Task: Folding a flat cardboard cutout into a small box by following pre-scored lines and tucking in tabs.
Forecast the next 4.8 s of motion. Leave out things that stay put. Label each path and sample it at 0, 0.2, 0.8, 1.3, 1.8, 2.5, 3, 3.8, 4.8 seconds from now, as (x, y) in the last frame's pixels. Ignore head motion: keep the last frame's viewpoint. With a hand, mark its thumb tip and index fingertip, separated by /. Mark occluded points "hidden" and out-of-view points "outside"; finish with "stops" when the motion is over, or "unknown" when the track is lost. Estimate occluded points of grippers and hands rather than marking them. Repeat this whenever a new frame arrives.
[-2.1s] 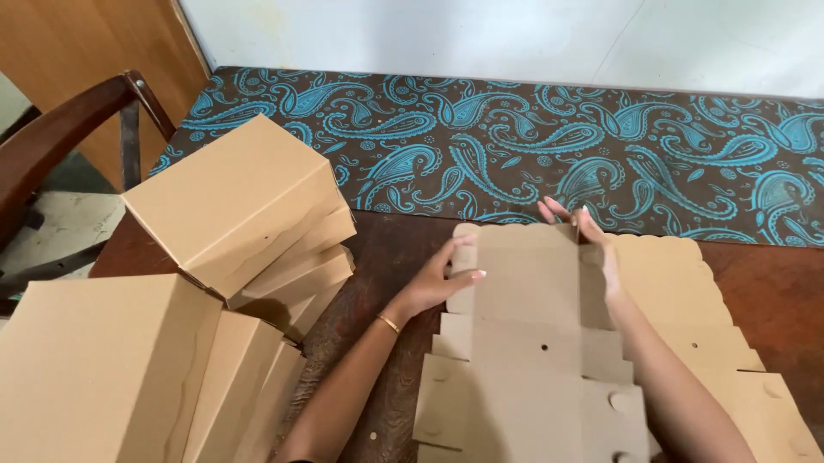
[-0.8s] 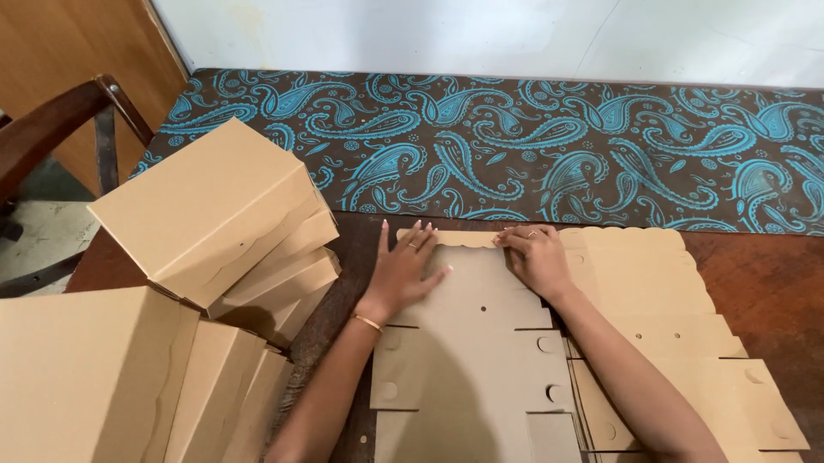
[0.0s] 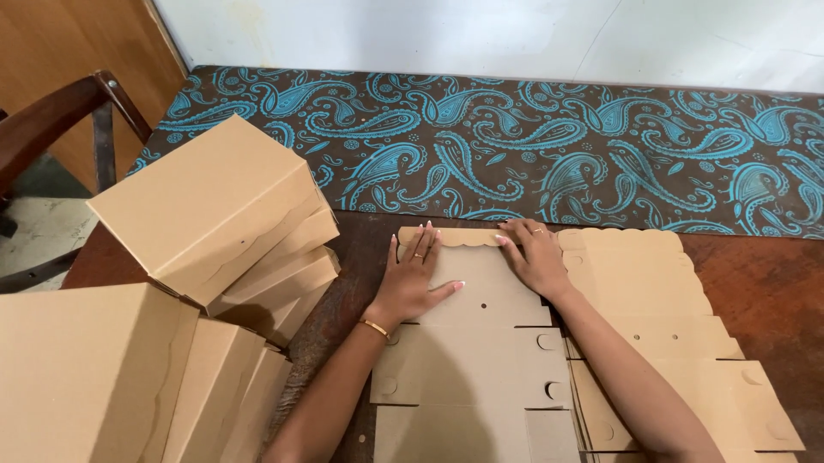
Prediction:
brown cardboard box cutout: (471, 342) (471, 342) (469, 346) (472, 333) (469, 327) (460, 295) (466, 275) (462, 271) (461, 257)
left hand: (462, 285)/(440, 237) (461, 286)/(440, 238) (467, 300)/(451, 236) (431, 250)/(393, 216) (425, 259)/(418, 233) (392, 240)/(400, 210) (426, 245)/(408, 207) (440, 270)/(440, 242) (407, 225)/(432, 234)
right hand: (499, 242)/(498, 229) (500, 246)/(502, 232) (492, 259)/(514, 235) (494, 243)/(498, 232) (501, 246)/(500, 245) (479, 258)/(464, 254) (483, 252)/(467, 249) (455, 316)/(453, 266) (462, 277)/(447, 255)

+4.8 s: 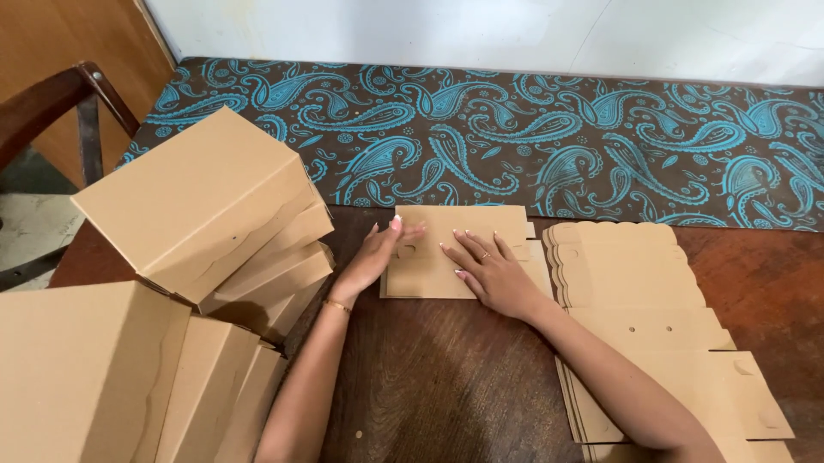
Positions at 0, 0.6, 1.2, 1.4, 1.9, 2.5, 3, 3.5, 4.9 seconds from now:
brown cardboard box cutout: (457, 252) (460, 251) (464, 253) (465, 248) (457, 245) (464, 265) (462, 332) (449, 344) (462, 341)
left hand: (403, 220)/(428, 229) (460, 283)/(458, 242) (463, 281)/(455, 221) (463, 298)/(440, 210) (452, 315)/(462, 277) (480, 333)/(486, 313) (413, 240)/(383, 203) (406, 250)/(386, 204) (442, 264)/(431, 230)
right hand: (459, 272)/(443, 250) (460, 271)/(453, 238) (491, 233)/(512, 210) (519, 214)/(549, 202) (509, 232)/(511, 217) (508, 240)/(525, 206) (515, 274)/(509, 266) (504, 256)/(520, 239) (502, 233)/(496, 219)

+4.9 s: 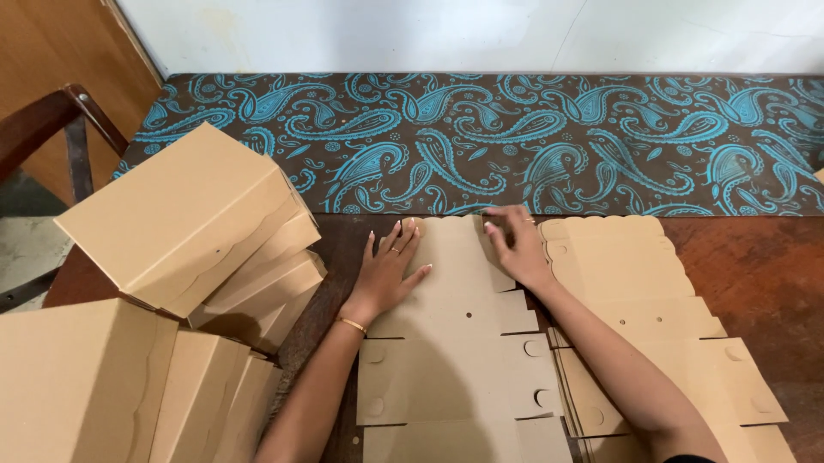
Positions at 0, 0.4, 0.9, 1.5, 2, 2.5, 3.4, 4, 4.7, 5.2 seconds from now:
brown cardboard box cutout: (455, 342) (454, 343) (451, 339) (446, 321) (447, 296) (456, 297) (456, 299) (458, 306) (458, 312) (454, 322)
left hand: (431, 266)/(419, 233) (431, 267)/(419, 233) (416, 255)/(382, 217) (398, 237)/(389, 213) (411, 249)/(382, 203) (445, 282)/(426, 225) (447, 279)/(429, 232) (441, 295)/(421, 243) (420, 322)/(435, 269) (449, 353)/(430, 307)
right hand: (490, 232)/(482, 219) (478, 247)/(479, 224) (466, 256)/(461, 225) (470, 252)/(491, 193) (475, 245)/(497, 196) (480, 239)/(510, 227) (474, 293)/(472, 234) (478, 326)/(481, 277) (478, 327)/(480, 279) (477, 346)/(484, 294)

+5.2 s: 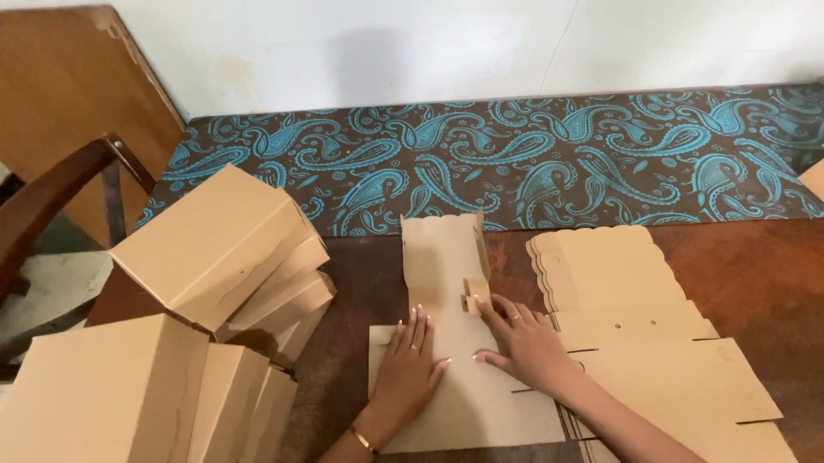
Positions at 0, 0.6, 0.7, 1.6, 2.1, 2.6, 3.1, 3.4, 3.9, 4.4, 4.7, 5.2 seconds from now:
brown cardboard box cutout: (453, 332) (451, 329) (450, 329) (457, 311) (458, 308) (445, 294) (449, 297) (451, 298) (458, 286) (453, 288) (449, 287) (455, 296)
left hand: (450, 360)/(430, 317) (446, 370)/(428, 326) (445, 369)/(427, 326) (421, 350)/(390, 300) (465, 398)/(449, 338) (449, 378)/(438, 327) (450, 380)/(442, 328) (442, 371)/(413, 306) (405, 337)/(421, 325) (455, 399)/(447, 335) (441, 373)/(437, 350) (429, 351)/(427, 327)
right hand: (476, 354)/(481, 304) (504, 340)/(523, 325) (508, 338)/(523, 314) (489, 358)/(481, 321) (490, 355)/(480, 322) (519, 337)/(526, 326) (480, 371)/(491, 314) (480, 375)/(466, 334) (492, 358)/(474, 329) (480, 415)/(471, 335) (486, 389)/(469, 347) (497, 345)/(509, 358)

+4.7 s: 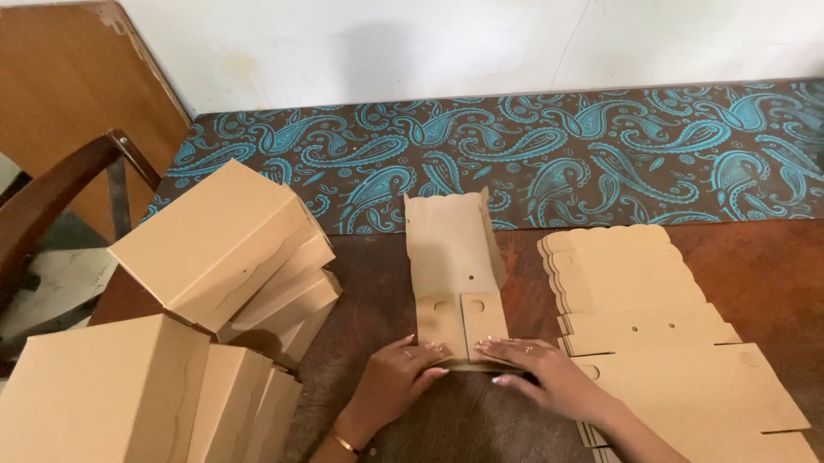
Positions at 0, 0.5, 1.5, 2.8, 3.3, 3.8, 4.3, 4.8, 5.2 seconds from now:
brown cardboard box cutout: (457, 286) (463, 295) (467, 295) (472, 319) (460, 314) (472, 321) stops
left hand: (449, 375)/(445, 351) (437, 352)/(434, 328) (455, 382)/(441, 325) (464, 407)/(450, 347) (451, 374)/(408, 318) (446, 376)/(424, 308) (447, 381)/(451, 329) (441, 355)/(417, 326) (441, 359)/(423, 315)
right hand: (496, 392)/(478, 348) (507, 346)/(519, 359) (499, 355)/(509, 332) (483, 430)/(487, 363) (497, 379)/(488, 354) (499, 393)/(486, 373) (503, 392)/(492, 365) (509, 340)/(526, 335) (512, 336)/(526, 317)

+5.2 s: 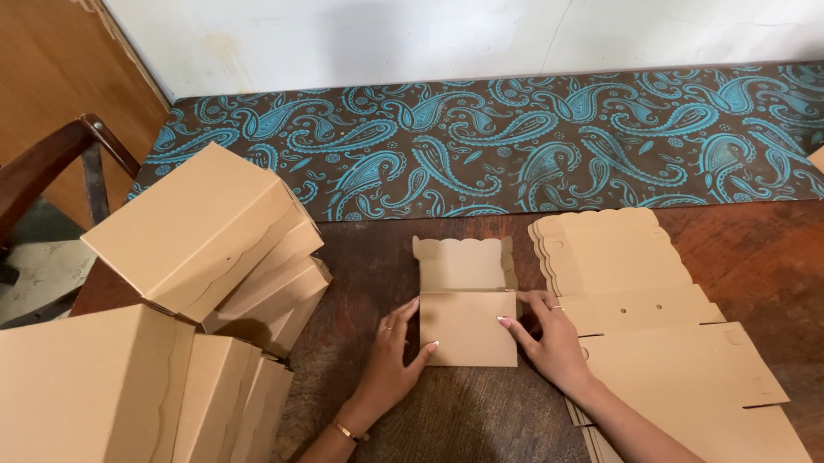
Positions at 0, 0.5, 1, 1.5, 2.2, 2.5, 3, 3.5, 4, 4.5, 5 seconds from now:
brown cardboard box cutout: (466, 306) (463, 306) (462, 303) (451, 321) (457, 327) (459, 333) (479, 327) (475, 313) (464, 309) (465, 306) (455, 311)
left hand: (434, 345)/(415, 302) (453, 373)/(418, 297) (447, 358)/(416, 292) (449, 368)/(414, 314) (448, 377)/(427, 316) (444, 376)/(427, 322) (442, 366)/(431, 324) (439, 348)/(433, 338) (435, 338)/(413, 326) (435, 341)/(419, 309) (411, 338)/(428, 322)
right hand: (505, 321)/(518, 302) (514, 316)/(516, 316) (499, 330)/(498, 292) (485, 370)/(481, 319) (485, 372)/(478, 317) (485, 380)/(477, 329) (518, 338)/(503, 335) (526, 331)/(524, 336) (494, 330)/(508, 305) (498, 332)/(515, 298) (529, 328)/(507, 331)

